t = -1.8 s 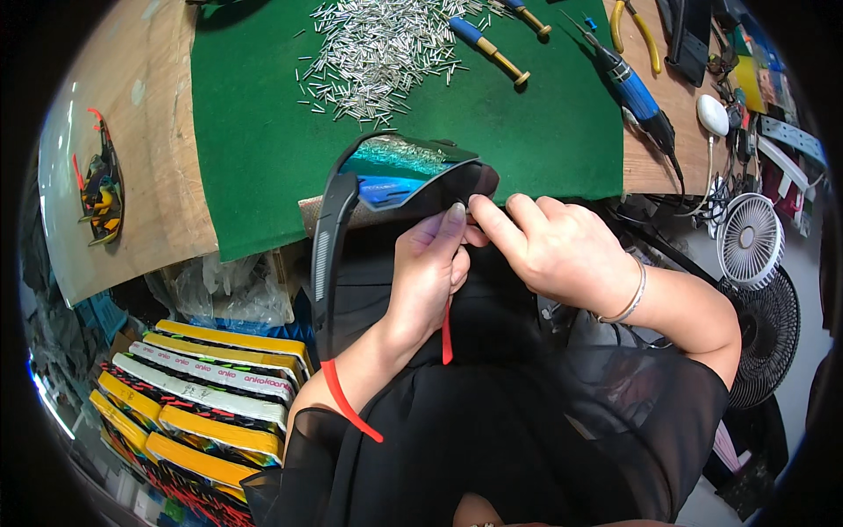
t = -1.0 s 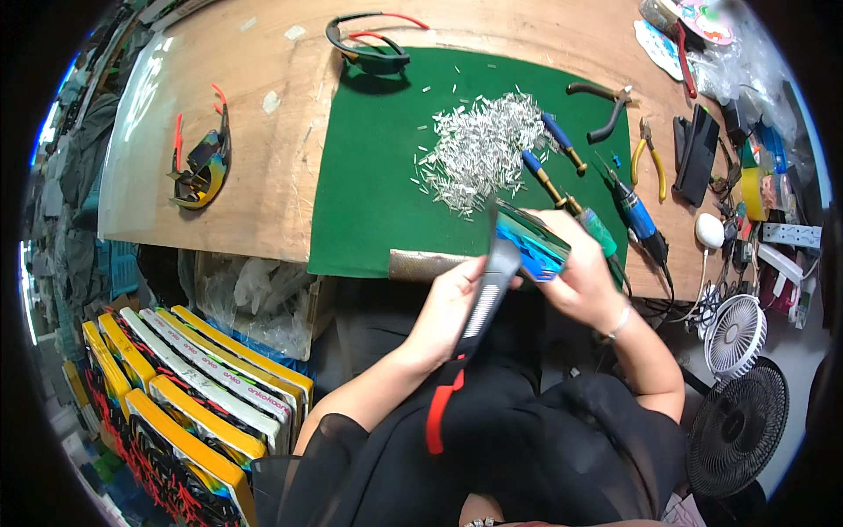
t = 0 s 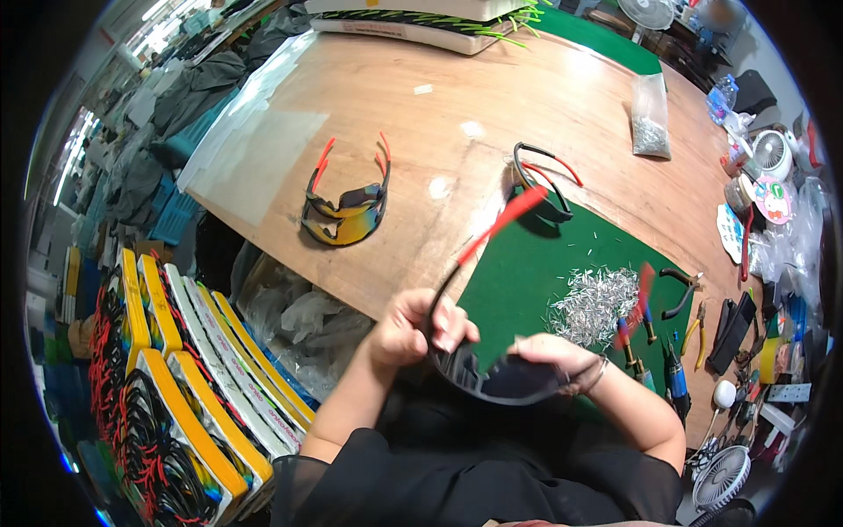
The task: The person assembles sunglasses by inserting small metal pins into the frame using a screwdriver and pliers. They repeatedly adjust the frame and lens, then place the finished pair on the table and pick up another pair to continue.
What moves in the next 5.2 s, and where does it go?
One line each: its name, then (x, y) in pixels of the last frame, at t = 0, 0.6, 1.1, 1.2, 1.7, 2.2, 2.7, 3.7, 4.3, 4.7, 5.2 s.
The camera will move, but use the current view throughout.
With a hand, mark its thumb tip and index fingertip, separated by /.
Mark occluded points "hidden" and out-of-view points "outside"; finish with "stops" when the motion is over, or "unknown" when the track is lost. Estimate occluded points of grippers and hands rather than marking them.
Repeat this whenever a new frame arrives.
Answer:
black sunglasses with red tips: (490, 375) (350, 206) (352, 199) stops
black sunglasses with red tips: (540, 192) (546, 201) (533, 311) (537, 331) (558, 421) (571, 448) (611, 382) (584, 366) (557, 345) (543, 345) (552, 367)
blue and brass screwdriver: (627, 348) (627, 348) (627, 348) (627, 348) (627, 348) (627, 348) (627, 348) (627, 348) (632, 332) (643, 345) (593, 429)
left hand: (415, 351)/(439, 326) (392, 171)/(381, 168) (529, 270)/(531, 251) (541, 286)/(547, 271) (583, 379)/(592, 361) (591, 422)/(597, 399) (580, 423)/(585, 413) (583, 394)/(584, 402) (566, 394)/(573, 406) (560, 395)/(569, 409) (567, 408)/(570, 423)
right hand: (512, 338)/(500, 365) (568, 236)/(570, 227) (570, 371)/(580, 345) (593, 369)/(604, 332) (620, 404)/(632, 376) (629, 383)/(626, 375) (638, 388)/(648, 377) (567, 447)/(565, 437) (625, 344)/(638, 340) (639, 353)/(643, 343) (592, 434)/(595, 427)

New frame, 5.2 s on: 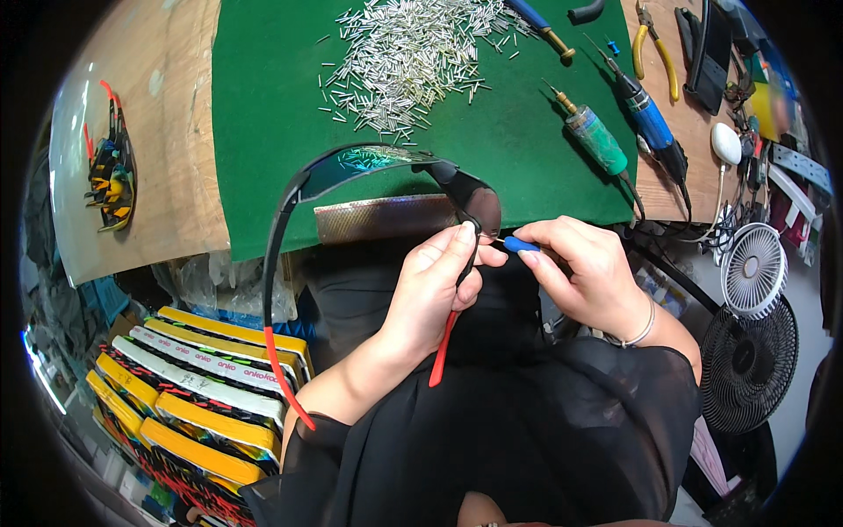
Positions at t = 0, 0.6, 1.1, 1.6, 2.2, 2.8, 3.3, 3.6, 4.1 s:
black sunglasses with red tips: (395, 174) (403, 197) (401, 169) (384, 204) (381, 207) (385, 209) (390, 208) (391, 200) (389, 200)
blue and brass screwdriver: (524, 246) (512, 246) (508, 243) (511, 226) (510, 225) (502, 225) (501, 230) (501, 238) (502, 223)
right hand: (529, 254)/(528, 240) (527, 260)/(523, 244) (517, 262)/(529, 238) (513, 227)/(519, 233) (512, 233)/(528, 249) (509, 245)/(533, 244) (502, 240)/(533, 235) (511, 241)/(533, 235) (520, 244)/(539, 230)

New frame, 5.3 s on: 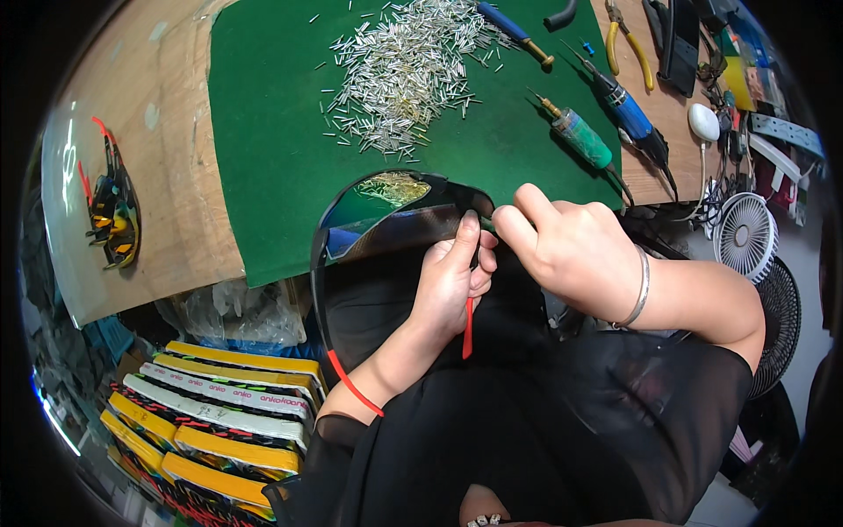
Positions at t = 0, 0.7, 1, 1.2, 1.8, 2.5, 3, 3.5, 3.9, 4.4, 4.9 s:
black sunglasses with red tips: (393, 211) (397, 210) (398, 210) (399, 209) (399, 209) (400, 210) (397, 196) (386, 186) (323, 198) (318, 221) (373, 265)
blue and brass screwdriver: (495, 227) (509, 227) (510, 224) (507, 227) (500, 225) (502, 226) (505, 226) (536, 220) (459, 80) (472, 88) (472, 88)
yellow-handled pliers: (626, 41) (626, 41) (626, 41) (626, 41) (626, 41) (626, 41) (626, 41) (626, 41) (626, 41) (613, 26) (518, 265)
left hand: (466, 215)/(490, 242) (464, 215)/(490, 242) (468, 217)/(491, 244) (467, 215)/(492, 242) (466, 216)/(492, 243) (469, 218)/(493, 246) (465, 211)/(488, 237) (464, 220)/(489, 247) (421, 208)/(438, 211) (410, 193)/(426, 195) (405, 211)/(421, 207)
right hand: (514, 242)/(533, 229) (524, 242)/(538, 226) (522, 241)/(537, 227) (522, 237)/(534, 222) (516, 240)/(537, 229) (525, 244)/(536, 232) (518, 240)/(537, 227) (555, 226)/(554, 203) (479, 87)/(472, 57) (600, 34)/(622, 48) (523, 285)/(507, 234)

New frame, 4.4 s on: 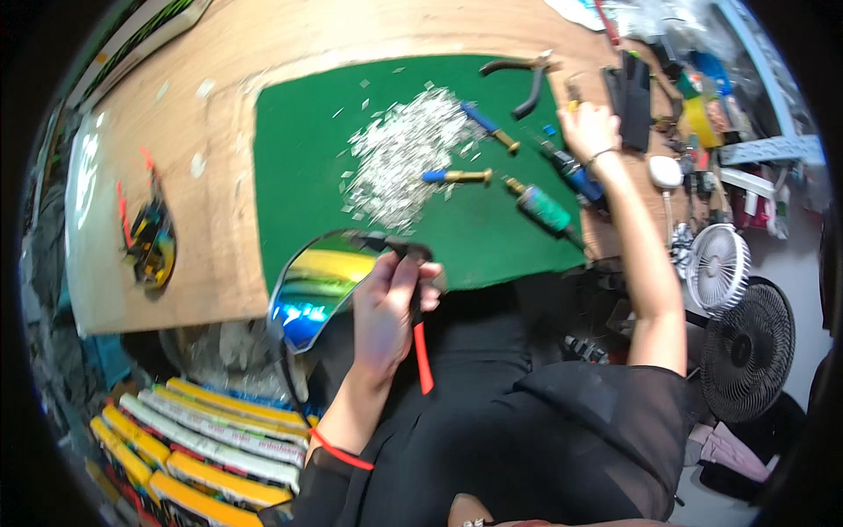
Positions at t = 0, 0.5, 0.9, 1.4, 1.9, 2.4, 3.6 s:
black sunglasses with red tips: (336, 274) (376, 311) (385, 319) (385, 311) (395, 311) (413, 321) (378, 310)
yellow-handled pliers: (576, 103) (490, 312) (479, 312) (474, 312) (476, 312) (493, 323) (484, 322)
left hand: (407, 257)/(419, 260) (402, 271)/(415, 269) (401, 282)/(412, 277) (398, 278)/(414, 275) (399, 277)/(410, 277) (412, 287)/(422, 282) (413, 289)/(423, 287)
right hand: (565, 113)/(585, 122) (496, 329)/(480, 287) (473, 328)/(462, 291) (471, 328)/(460, 289) (468, 327)/(458, 293) (479, 339)/(470, 316) (487, 335)/(480, 304)

